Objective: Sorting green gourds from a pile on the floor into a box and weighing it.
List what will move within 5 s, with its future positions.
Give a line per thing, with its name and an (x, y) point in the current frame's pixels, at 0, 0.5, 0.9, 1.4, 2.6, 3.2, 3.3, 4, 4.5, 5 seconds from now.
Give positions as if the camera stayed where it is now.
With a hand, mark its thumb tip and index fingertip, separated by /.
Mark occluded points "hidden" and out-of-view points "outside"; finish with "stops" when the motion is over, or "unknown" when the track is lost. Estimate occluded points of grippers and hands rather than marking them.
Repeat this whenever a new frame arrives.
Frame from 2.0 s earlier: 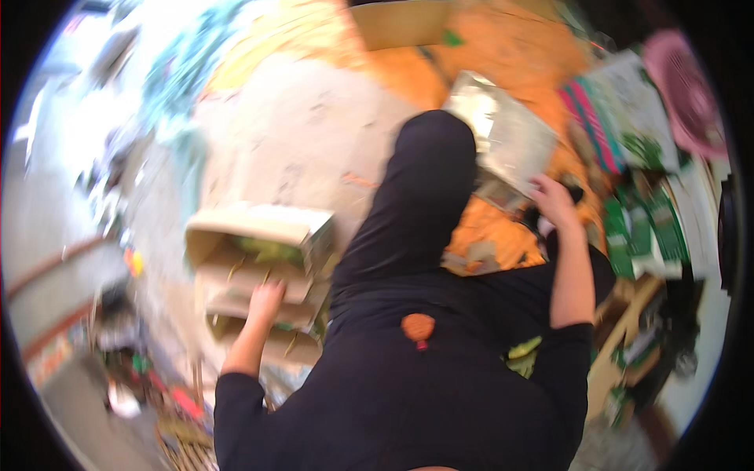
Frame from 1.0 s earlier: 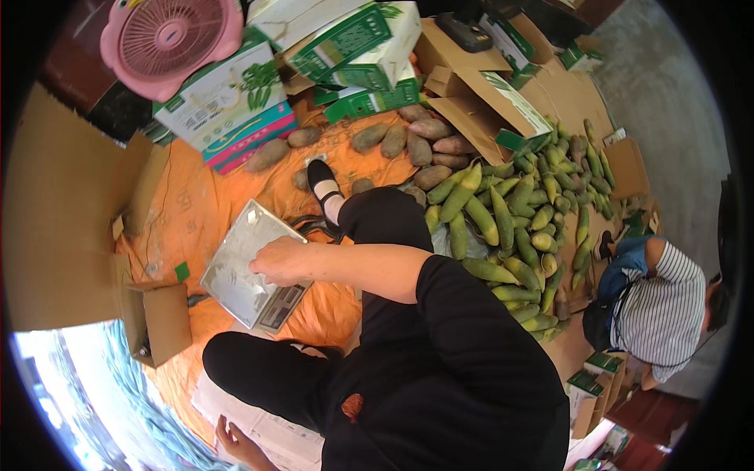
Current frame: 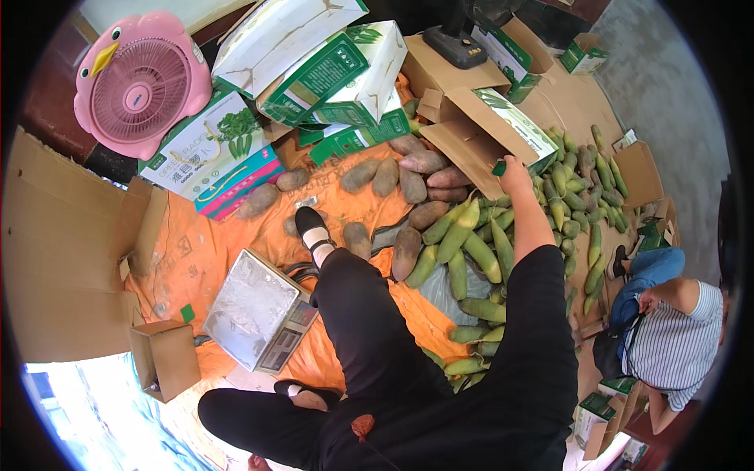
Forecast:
green and white cardboard box with rope handles: (489, 139) (490, 136) (479, 161) (465, 208) (509, 179) (338, 198) (323, 207) (242, 323) (226, 323) (236, 304)
left hand: (258, 454)/(254, 451) (257, 453)/(253, 451) (226, 440)/(222, 435) (233, 442)/(228, 436) (225, 441)/(220, 435) (184, 430)/(170, 421) (182, 429)/(166, 419) (217, 366)/(201, 354) (234, 361)/(218, 356) (223, 365)/(207, 345)
right hand: (507, 174)/(507, 159) (512, 182)/(510, 179) (497, 213)/(496, 210) (440, 237)/(443, 205) (560, 177)/(558, 172) (386, 99)/(344, 88) (337, 109)/(293, 103) (190, 366)/(179, 370) (257, 345)/(239, 310) (263, 298)/(257, 286)

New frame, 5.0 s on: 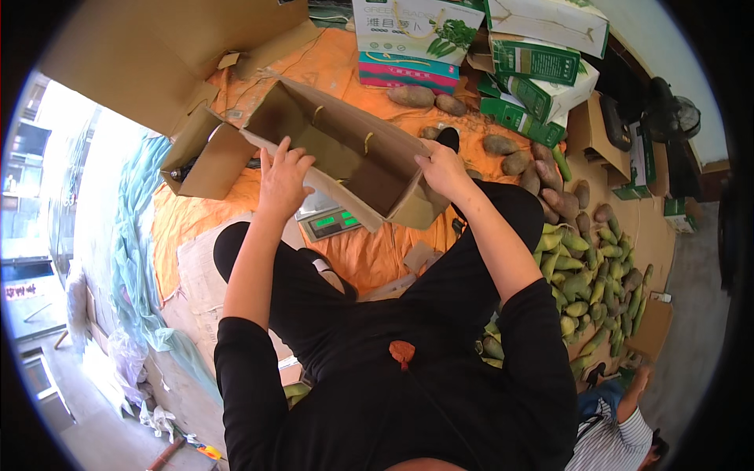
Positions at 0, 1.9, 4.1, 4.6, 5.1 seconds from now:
right hand: (416, 159)/(414, 147) (517, 327)/(524, 317) (336, 155)/(333, 146) (461, 144)/(459, 123) (493, 309)/(494, 303)

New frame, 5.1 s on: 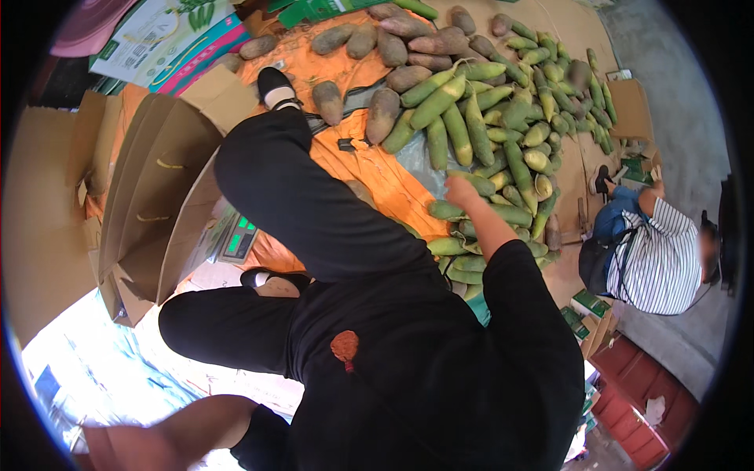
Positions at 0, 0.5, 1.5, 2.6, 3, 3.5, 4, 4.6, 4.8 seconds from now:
green gourd: (509, 215) (506, 214) (359, 69) hidden hidden hidden hidden hidden hidden
green gourd: (475, 184) (475, 184) (475, 184) (475, 184) (475, 184) (465, 183) (450, 187) (260, 83) (189, 130)
right hand: (446, 192)/(444, 185) (487, 216)/(483, 205) (375, 86)/(379, 37) (371, 110)/(371, 95) (451, 207)/(452, 197) (479, 199)/(487, 178) (454, 188)/(461, 184) (288, 83)/(275, 58) (196, 103)/(197, 86)

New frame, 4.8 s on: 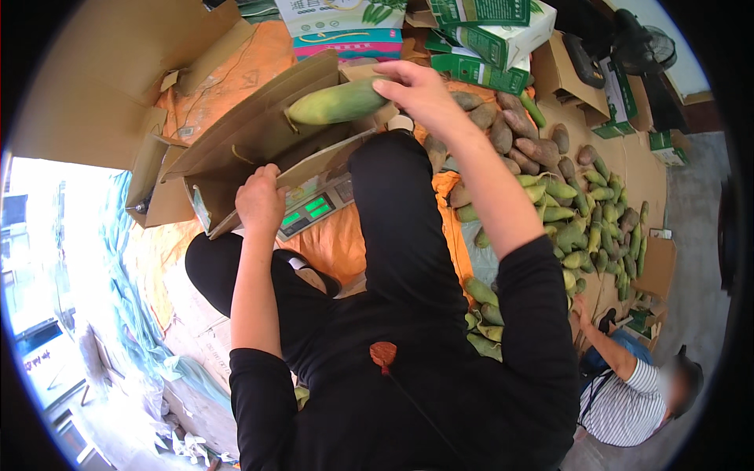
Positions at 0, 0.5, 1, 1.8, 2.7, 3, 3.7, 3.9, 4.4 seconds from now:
green and white cardboard box with rope handles: (280, 144) (272, 140) (272, 139) (277, 147) (268, 148) (269, 144) (266, 149) (270, 147) (268, 142)
green gourd: (338, 102) (314, 137) stops
green gourd: (481, 292) (481, 292) (477, 286) (491, 272) (305, 115) (281, 151) stops
left hand: (280, 189)/(275, 178) (280, 185)/(269, 172) (279, 186)/(268, 175) (284, 189)/(277, 178) (278, 192)/(268, 185) (277, 191)/(267, 184) (265, 188)/(253, 181) (268, 191)/(257, 183) (279, 187)/(268, 182)
right hand: (382, 90)/(381, 75) (484, 235)/(490, 229) (472, 291)/(471, 276) (495, 267)/(505, 254) (315, 110)/(317, 76) (369, 113)/(364, 96) (477, 305)/(481, 299) (464, 313)/(461, 300) (467, 293)/(466, 281)

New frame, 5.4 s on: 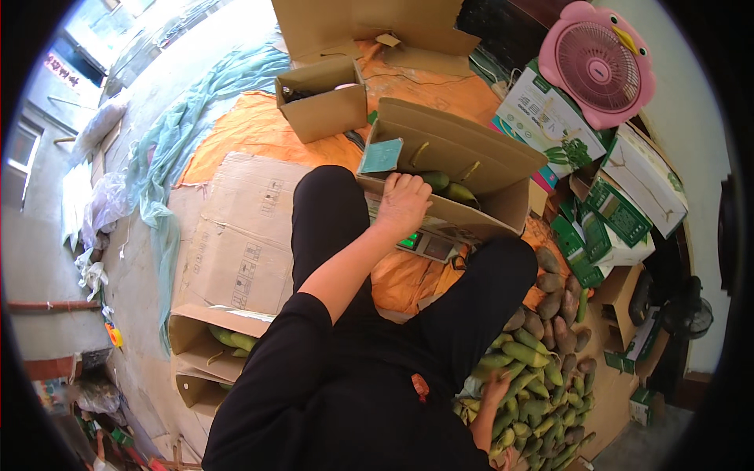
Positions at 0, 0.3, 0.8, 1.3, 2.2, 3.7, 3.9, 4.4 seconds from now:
green gourd: (490, 373) (569, 289) (421, 172) stops
left hand: (429, 205)/(427, 194) (428, 205)/(427, 194) (427, 207)/(426, 196) (416, 193)/(415, 179) (416, 198)/(415, 185) (417, 193)/(415, 179) (416, 192)/(414, 177) (416, 197)/(416, 184)
right hand: (493, 373)/(502, 368) (591, 318)/(601, 306) (490, 181)/(492, 165) (502, 374)/(507, 371) (435, 429)/(444, 428) (457, 421)/(466, 413) (427, 446)/(430, 434) (426, 441)/(426, 445)

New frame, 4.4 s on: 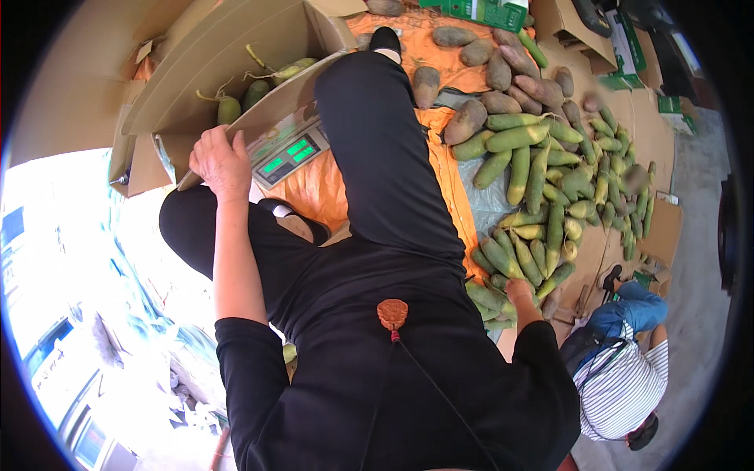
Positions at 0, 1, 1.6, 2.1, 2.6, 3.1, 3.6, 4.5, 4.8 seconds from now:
green and white cardboard box with rope handles: (242, 82) (227, 92) (235, 92) (228, 98) (239, 101) (248, 94) (240, 92) (234, 95) (232, 98)
green gourd: (504, 284) (420, 16) hidden hidden hidden hidden hidden hidden hidden
green gourd: (497, 256) (497, 256) (497, 256) (497, 256) (497, 256) (491, 247) (491, 231) (223, 81) (240, 113)
right hand: (506, 284)/(510, 286) (531, 8)/(527, 35) (390, 21)/(382, 22) (504, 196)/(504, 194) (498, 271)/(515, 254) (493, 270)/(512, 253) (491, 249)/(505, 238) (254, 77)/(235, 42) (299, 28)/(299, 8)

